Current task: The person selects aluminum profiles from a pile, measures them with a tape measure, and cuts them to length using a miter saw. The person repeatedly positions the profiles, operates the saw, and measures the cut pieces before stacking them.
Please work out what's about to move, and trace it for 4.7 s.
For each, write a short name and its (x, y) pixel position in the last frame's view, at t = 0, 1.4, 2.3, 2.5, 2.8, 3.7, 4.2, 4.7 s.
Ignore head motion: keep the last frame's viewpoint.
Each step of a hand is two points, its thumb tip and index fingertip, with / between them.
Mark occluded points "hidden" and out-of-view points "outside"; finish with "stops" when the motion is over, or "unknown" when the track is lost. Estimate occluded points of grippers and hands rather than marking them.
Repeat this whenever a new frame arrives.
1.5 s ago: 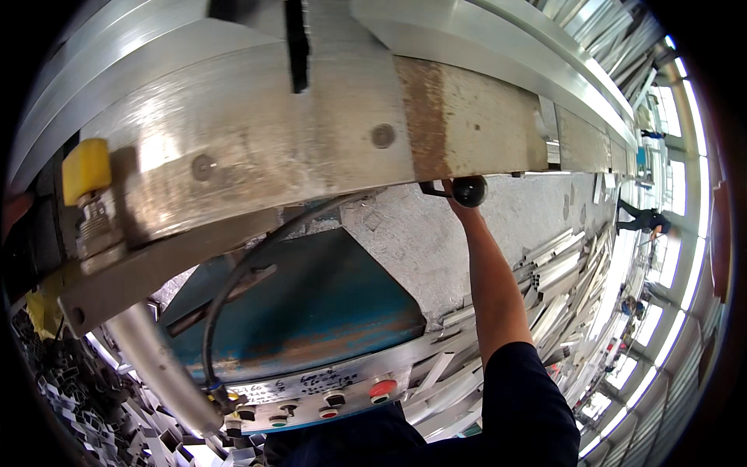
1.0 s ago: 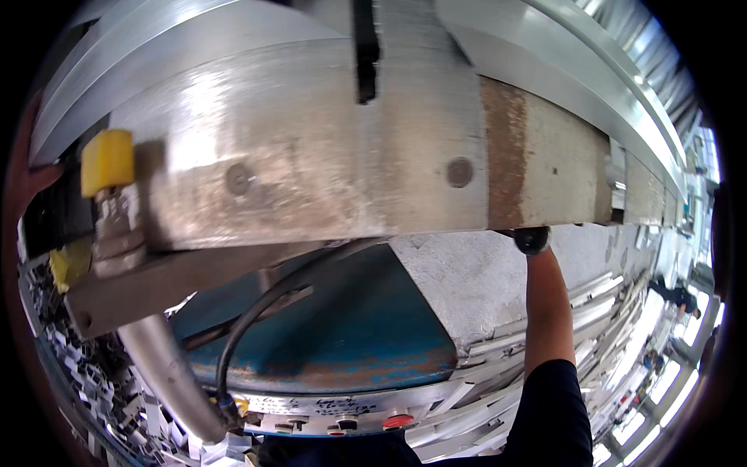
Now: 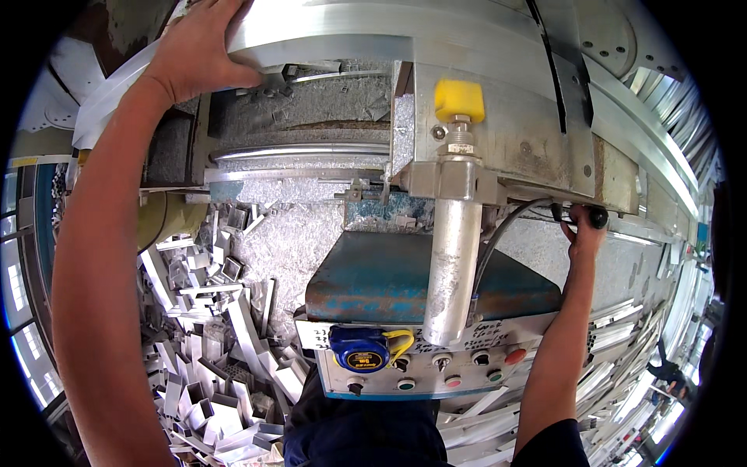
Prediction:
left hand: (250, 77)/outside (256, 75)/outside (239, 68)/outside (240, 69)/outside (236, 65)/outside (242, 77)/outside stops

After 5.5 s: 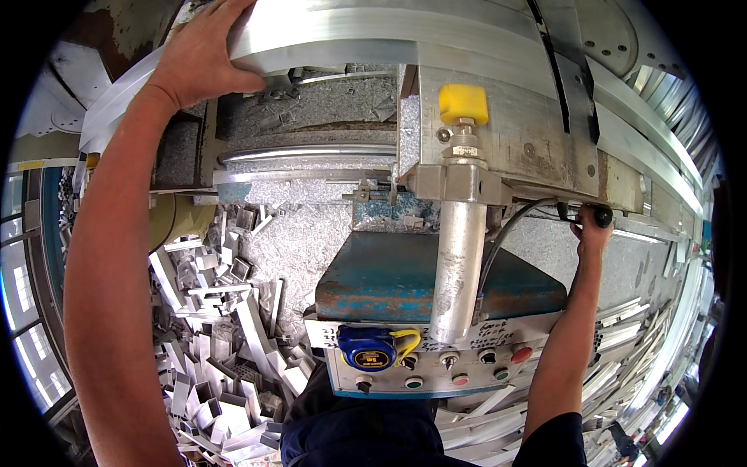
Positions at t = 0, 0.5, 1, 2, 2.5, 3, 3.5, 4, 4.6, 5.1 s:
pair of aluminum rectangular tubes: (315, 32) (315, 33) (315, 32) (311, 25) (269, 55) (312, 43) (305, 33) (308, 31) (282, 47) (272, 46)
left hand: (256, 82)/(248, 2) (257, 81)/(247, 0) (253, 82)/(247, 2) (199, 89)/(209, 13) (202, 108)/(217, 18) (228, 93)/(238, 9) (238, 77)/(267, 4) (236, 78)/(275, 7) (205, 99)/(208, 23) (208, 94)/(216, 25)
right hand: (581, 206)/(585, 206) (582, 206)/(586, 205) (582, 205)/(585, 205) (571, 214)/(582, 210) (546, 197)/(553, 197) (594, 268)/(594, 263) (510, 99)/(540, 82) (513, 90)/(555, 75) (543, 150)/(564, 135) (434, 358)/(441, 358)

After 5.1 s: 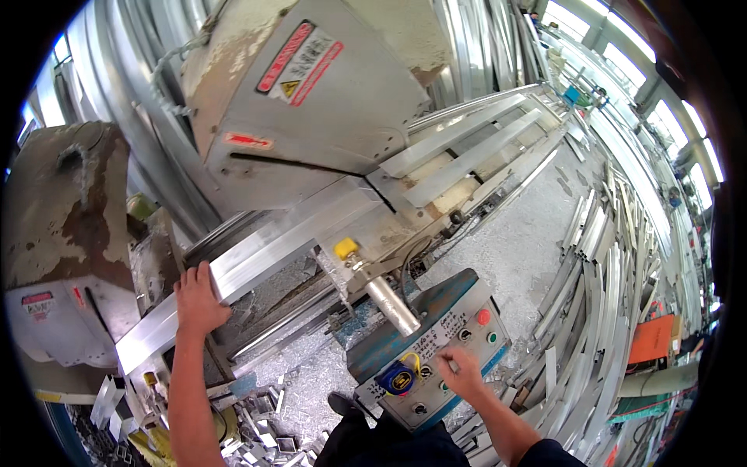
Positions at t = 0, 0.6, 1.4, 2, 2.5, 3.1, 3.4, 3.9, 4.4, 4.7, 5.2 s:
pair of aluminum rectangular tubes: (243, 266) (221, 285) (195, 301) (206, 289) (198, 291) (198, 303) (196, 303) (197, 303) (197, 304) (196, 302) (201, 295)
left hand: (221, 307)/(204, 264) (233, 292)/(221, 259) (233, 298)/(207, 264) (206, 318)/(183, 279) (211, 314)/(190, 280) (212, 313)/(190, 278) (210, 312)/(191, 279) (211, 312)/(191, 280) (211, 312)/(192, 281) (215, 310)/(190, 277) (213, 318)/(187, 277)
right hand: (440, 359)/(442, 356) (427, 404)/(429, 394) (423, 401)/(428, 398) (461, 355)/(467, 343) (479, 324)/(476, 312) (482, 322)/(479, 315) (482, 320)/(479, 314) (484, 321)/(480, 316) (485, 320)/(481, 313) (484, 323)/(479, 317) (484, 329)/(478, 321)

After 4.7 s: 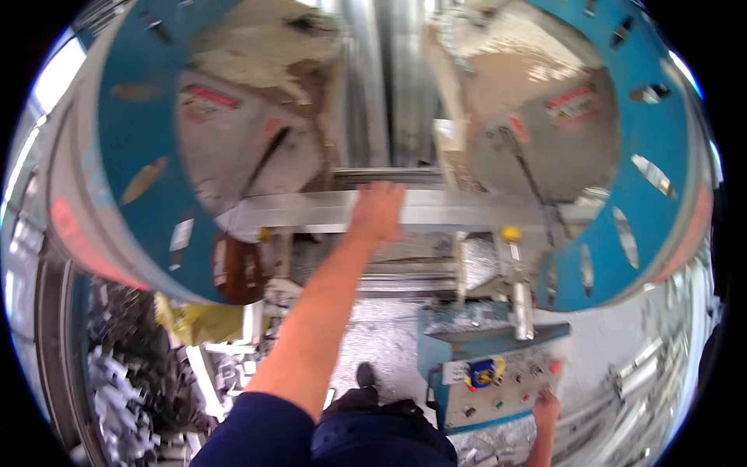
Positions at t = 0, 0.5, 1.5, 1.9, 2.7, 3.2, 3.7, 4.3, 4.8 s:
pair of aluminum rectangular tubes: (385, 209) (396, 208) (399, 208) (398, 208) (399, 209) (399, 210) (397, 210) (393, 209) (401, 206)
right hand: (540, 399)/(540, 392) (537, 403)/(538, 394) (539, 403)/(539, 394) (538, 405)/(538, 395) (538, 404)/(539, 395) (540, 402)/(540, 394) (541, 402)/(540, 393) (464, 415)/(472, 406) (462, 414)/(474, 413)

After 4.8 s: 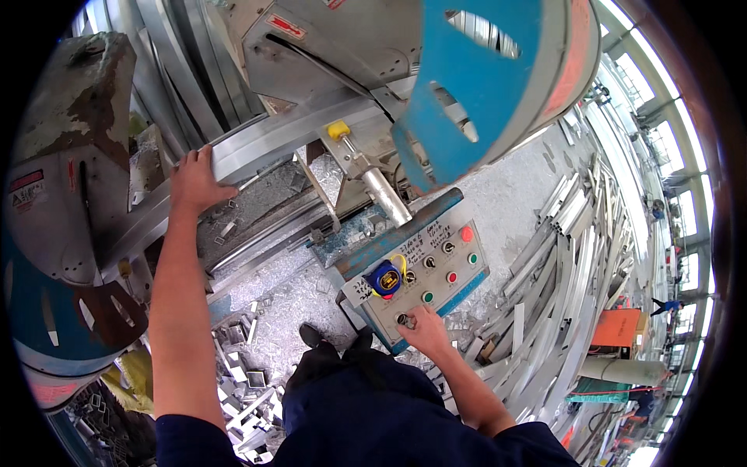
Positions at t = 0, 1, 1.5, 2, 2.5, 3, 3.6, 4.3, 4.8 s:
pair of aluminum rectangular tubes: (219, 166) (226, 159) (220, 162) (317, 293) (348, 310) (306, 302) (208, 234) (236, 183) (309, 166)
blue and yellow tape measure: (385, 279) (379, 281) (388, 349) (334, 363) (375, 379) (457, 382) (386, 405) (454, 362) (487, 347)
left hand: (228, 194)/(208, 147) (227, 190)/(207, 148) (215, 196)/(202, 151) (295, 428)/(262, 356) (338, 447)/(327, 403) (316, 442)/(320, 393) (304, 386)/(293, 346) unknown
right hand: (401, 326)/(412, 318) (384, 295)/(382, 265) (385, 354)/(376, 339) (332, 380)/(326, 348) (386, 381)/(370, 362) (453, 393)/(432, 357) (381, 416)/(348, 377) (442, 371)/(449, 346) (477, 356)/(486, 333)

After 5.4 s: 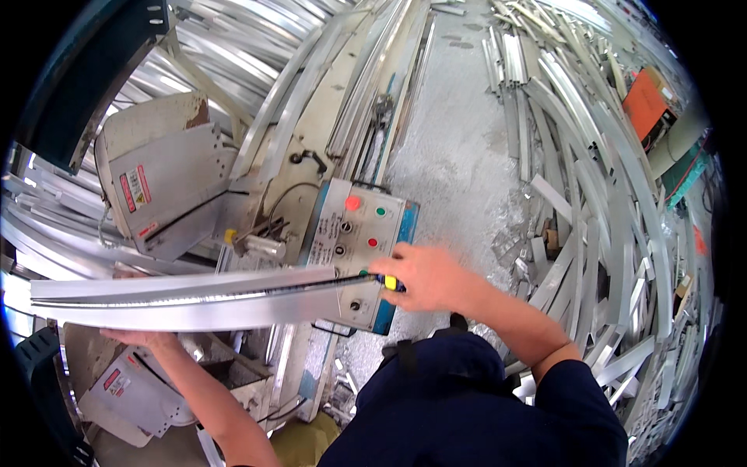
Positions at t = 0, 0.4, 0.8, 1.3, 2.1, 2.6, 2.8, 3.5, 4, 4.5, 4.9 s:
pair of aluminum rectangular tubes: (181, 301) (152, 324) (168, 253) (385, 171) (366, 39) (358, 25) (357, 24) (354, 18) stops
blue and yellow tape measure: (391, 283) (431, 276) (517, 250) (523, 251) (524, 144) (500, 80) (492, 72) (454, 74) (465, 95) (425, 94) (421, 120)
pair of aluminum rectangular tubes: (292, 105) (292, 105) (292, 105) (292, 105) (292, 105) (292, 105) (292, 105) (296, 104) (288, 109) (303, 140) (301, 246)
left hand: (107, 333)/(113, 278) (135, 359)/(154, 295) (253, 338)/(280, 291) (375, 213)/(376, 224) (365, 27)/(347, 35) (352, 18)/(335, 24) (352, 19)/(336, 25) (309, 90)/(294, 91) (297, 99)/(275, 94) (314, 128)/(285, 115) (358, 263)/(310, 255)
right hand: (389, 296)/(378, 271) (421, 295)/(413, 267) (510, 251)/(507, 237) (518, 241)/(517, 238) (517, 131)/(521, 135) (496, 72)/(496, 77) (487, 64)/(488, 70) (442, 68)/(445, 75) (453, 88)/(454, 94) (413, 88)/(414, 96) (407, 117)/(408, 124)

